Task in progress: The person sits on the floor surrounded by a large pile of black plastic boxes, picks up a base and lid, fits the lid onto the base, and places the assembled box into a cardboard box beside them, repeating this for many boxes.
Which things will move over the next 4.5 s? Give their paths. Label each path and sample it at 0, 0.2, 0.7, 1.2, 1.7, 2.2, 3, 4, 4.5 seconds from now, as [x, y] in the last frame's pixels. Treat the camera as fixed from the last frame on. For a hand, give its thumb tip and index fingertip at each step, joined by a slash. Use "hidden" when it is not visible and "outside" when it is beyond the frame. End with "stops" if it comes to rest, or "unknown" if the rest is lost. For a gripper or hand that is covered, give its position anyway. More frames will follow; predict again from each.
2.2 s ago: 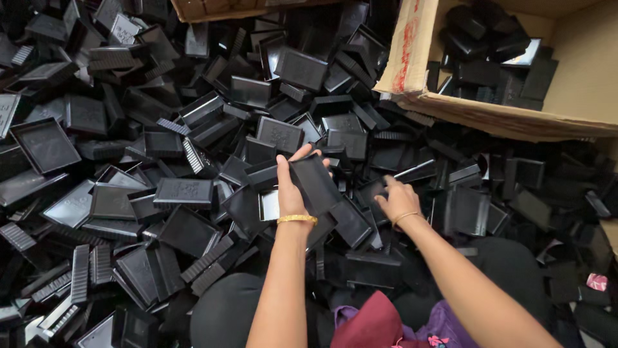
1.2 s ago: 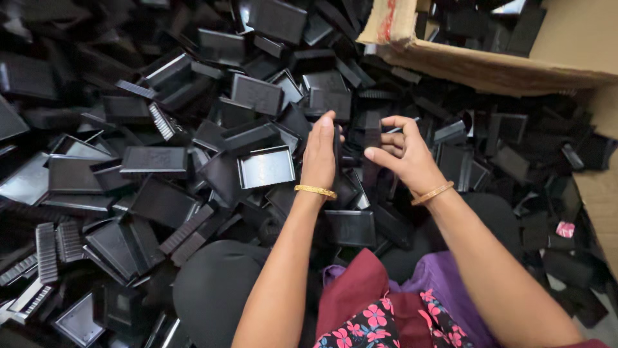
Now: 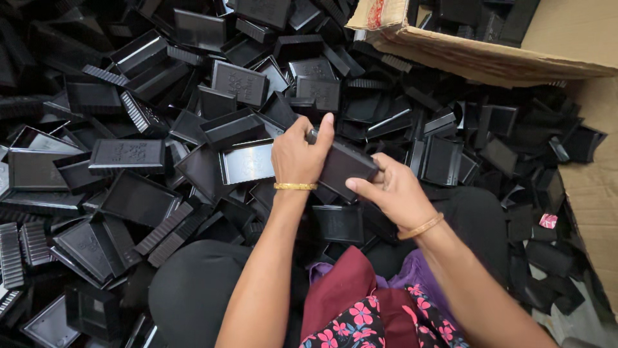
black plastic box base: [340, 166] [348, 154] [526, 4] stops
black plastic box lid: [344, 164] [350, 153] [526, 4] stops
black plastic box base: [247, 162] [247, 162] [272, 149] [275, 135] [284, 135] [326, 174] [342, 175] hidden hidden
black plastic box lid: hidden hidden hidden hidden [355, 142] [342, 176] [344, 175] hidden hidden
black plastic box base: hidden hidden hidden hidden hidden hidden hidden [332, 144] [328, 164]
black plastic box lid: hidden hidden hidden hidden hidden hidden hidden [392, 121] [348, 129]
left hand: [331, 117]/[310, 141] [318, 122]/[307, 139] [259, 130]/[253, 129] [258, 124]/[254, 97] [255, 104]/[276, 103] [311, 129]/[342, 136] [314, 129]/[316, 146] [300, 122]/[317, 113] [320, 126]/[340, 127]
right hand: [352, 182]/[355, 171] [363, 160]/[364, 150] [303, 178]/[305, 162] [341, 164]/[337, 152] [367, 152]/[372, 141] [342, 180]/[352, 137] [346, 203]/[344, 186] [412, 139]/[418, 125] [343, 169]/[359, 138]

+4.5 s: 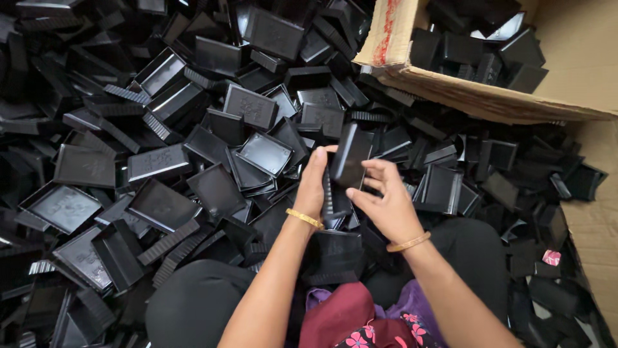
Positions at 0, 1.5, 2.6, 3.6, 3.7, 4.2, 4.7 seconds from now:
black plastic box base: [330, 189] [411, 73] hidden hidden hidden hidden hidden
black plastic box lid: [351, 157] [411, 73] hidden hidden hidden hidden hidden
black plastic box base: hidden hidden [337, 174] [383, 116] [478, 27] hidden hidden
black plastic box lid: hidden hidden [388, 166] [383, 116] [478, 27] hidden hidden
black plastic box lid: hidden hidden hidden hidden hidden [385, 166] [434, 176]
left hand: [324, 152]/[344, 154] [318, 159]/[325, 154] [318, 141]/[340, 135] [314, 137]/[313, 138] [304, 133]/[296, 118] [268, 163]/[247, 130] [337, 184]/[336, 154]
right hand: [344, 194]/[361, 165] [435, 108]/[440, 111] [385, 187]/[402, 153] [405, 130]/[418, 136] [502, 79]/[473, 74] [373, 178]/[385, 147] [423, 166]/[444, 142]

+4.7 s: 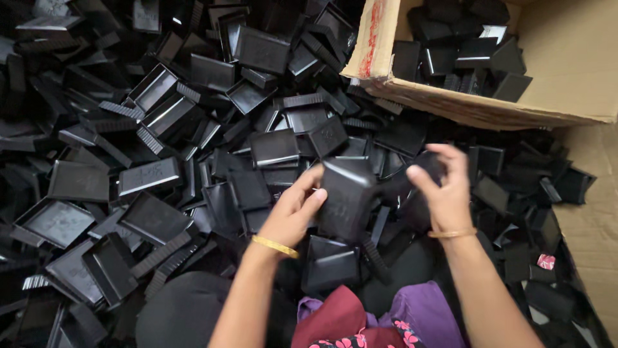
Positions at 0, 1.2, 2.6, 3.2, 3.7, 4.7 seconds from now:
black plastic box base: [345, 198] [328, 216] [446, 60] [446, 60] [446, 60] hidden
black plastic box lid: [423, 184] [331, 211] [446, 60] [446, 60] [446, 60] hidden
black plastic box base: hidden hidden [332, 194] [306, 177] [310, 196] [329, 212]
black plastic box lid: hidden hidden hidden [382, 166] [329, 194] [331, 208]
left hand: [327, 193]/[326, 164] [292, 170]/[307, 182] [323, 188]/[318, 162] [275, 149]/[300, 142] [291, 157]/[315, 155] [304, 161]/[304, 174]
right hand: [412, 173]/[431, 150] [339, 243]/[351, 224] [357, 197]/[353, 193] [395, 183]/[400, 168] [325, 205]/[341, 175] [338, 220]/[336, 205]

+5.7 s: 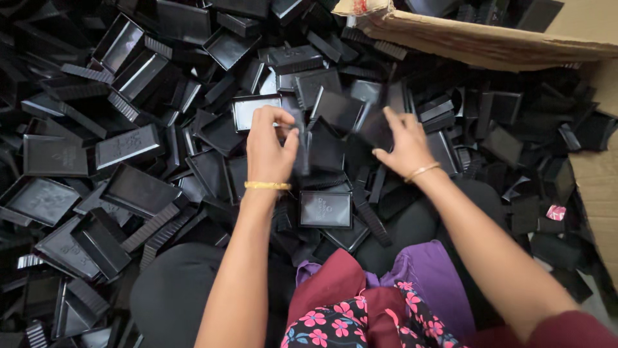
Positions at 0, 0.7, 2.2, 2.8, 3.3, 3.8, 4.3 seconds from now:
black plastic box base: [297, 135] [321, 141] hidden hidden hidden hidden hidden
black plastic box lid: [380, 126] [340, 141] hidden hidden hidden hidden hidden
black plastic box base: hidden hidden [303, 153] [321, 158] [330, 178] [399, 31] hidden
black plastic box lid: hidden hidden [329, 140] [331, 154] [334, 176] [399, 31] hidden
black plastic box base: hidden hidden hidden hidden hidden [323, 173] [327, 154]
left hand: [295, 135]/[290, 123] [307, 120]/[323, 104] [282, 114]/[293, 112] [299, 120]/[325, 109] [306, 119]/[314, 136] [302, 119]/[309, 121] [308, 148]/[302, 139]
right hand: [378, 151]/[388, 109] [336, 166]/[345, 134] [325, 157]/[340, 115] [330, 159]/[337, 133] [338, 162]/[323, 171] [426, 46]/[421, 52] [354, 143]/[375, 109]

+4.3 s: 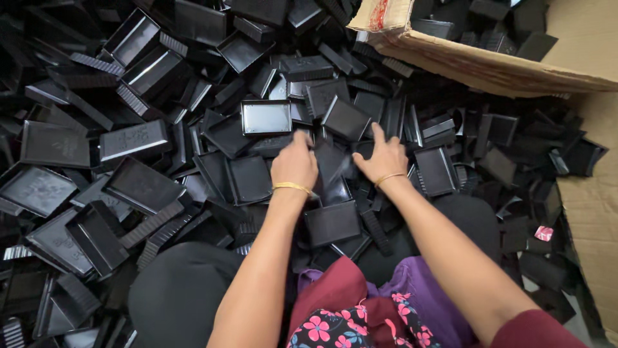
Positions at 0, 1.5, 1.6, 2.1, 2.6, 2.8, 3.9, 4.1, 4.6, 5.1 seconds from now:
black plastic box base: [329, 162] [378, 70] hidden hidden hidden hidden hidden hidden hidden hidden
black plastic box lid: [365, 155] [377, 71] hidden hidden hidden hidden hidden hidden hidden hidden
black plastic box base: hidden hidden hidden [325, 136] [332, 152] [333, 152] hidden hidden hidden hidden
black plastic box lid: [332, 223] [332, 223] [332, 223] [331, 217] [363, 136] [345, 148] hidden hidden hidden hidden
black plastic box base: hidden hidden hidden hidden [338, 227] [338, 227] [344, 228] [341, 166] [310, 141] [319, 167]
black plastic box lid: [346, 118] [346, 118] [346, 118] [346, 118] [346, 118] [346, 118] [346, 118] [343, 116] [336, 122] [323, 159]
left hand: [310, 155]/[305, 146] [290, 114]/[309, 121] [341, 139]/[337, 142] [321, 128]/[303, 108] [309, 111]/[338, 105] [320, 122]/[342, 113] [342, 203]/[347, 197] [321, 157]/[323, 138] [282, 113]/[310, 99] [287, 116]/[300, 131]
right hand: [355, 154]/[377, 123] [398, 84]/[412, 81] [493, 47]/[487, 43] [352, 235]/[336, 195] [357, 167]/[364, 141] [338, 174]/[353, 148] [370, 101]/[383, 84] [354, 126]/[360, 92] [336, 167]/[348, 128] [338, 181]/[337, 165]

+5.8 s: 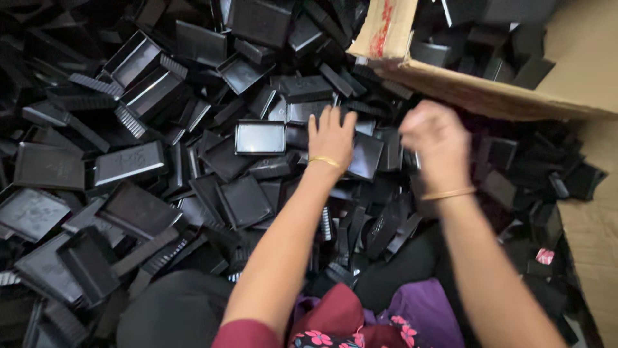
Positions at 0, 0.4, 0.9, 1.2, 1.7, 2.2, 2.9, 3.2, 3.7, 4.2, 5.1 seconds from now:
black plastic box base: [333, 121] [323, 137] [327, 167] [326, 190] [379, 99] hidden hidden hidden hidden hidden hidden
black plastic box lid: [365, 156] [362, 155] [341, 164] [332, 185] [380, 100] hidden hidden hidden hidden hidden hidden
black plastic box base: hidden hidden hidden hidden [306, 194] [326, 180] [317, 168] [337, 180] [326, 172] [331, 189] [485, 46]
black plastic box lid: [431, 196] [431, 196] [431, 196] [431, 196] [427, 191] [424, 188] [362, 179] [346, 152] [334, 169] [333, 183] [485, 46]
left hand: [346, 137]/[350, 114] [328, 156]/[314, 117] [318, 142]/[331, 131] [306, 133]/[322, 158] [287, 132]/[295, 134] [311, 176]/[311, 162] [294, 136]/[311, 129] [307, 140]/[335, 145] [296, 133]/[324, 130] [284, 130]/[303, 155] [316, 145]/[322, 136]
right hand: [419, 117]/[421, 110] [346, 170]/[377, 154] [336, 190]/[347, 163] [348, 198]/[337, 187] [397, 120]/[409, 130] [404, 182]/[431, 154] [374, 193]/[391, 164] [365, 170]/[369, 144] [349, 201]/[354, 172] [341, 200]/[351, 189] [393, 187]/[401, 171]

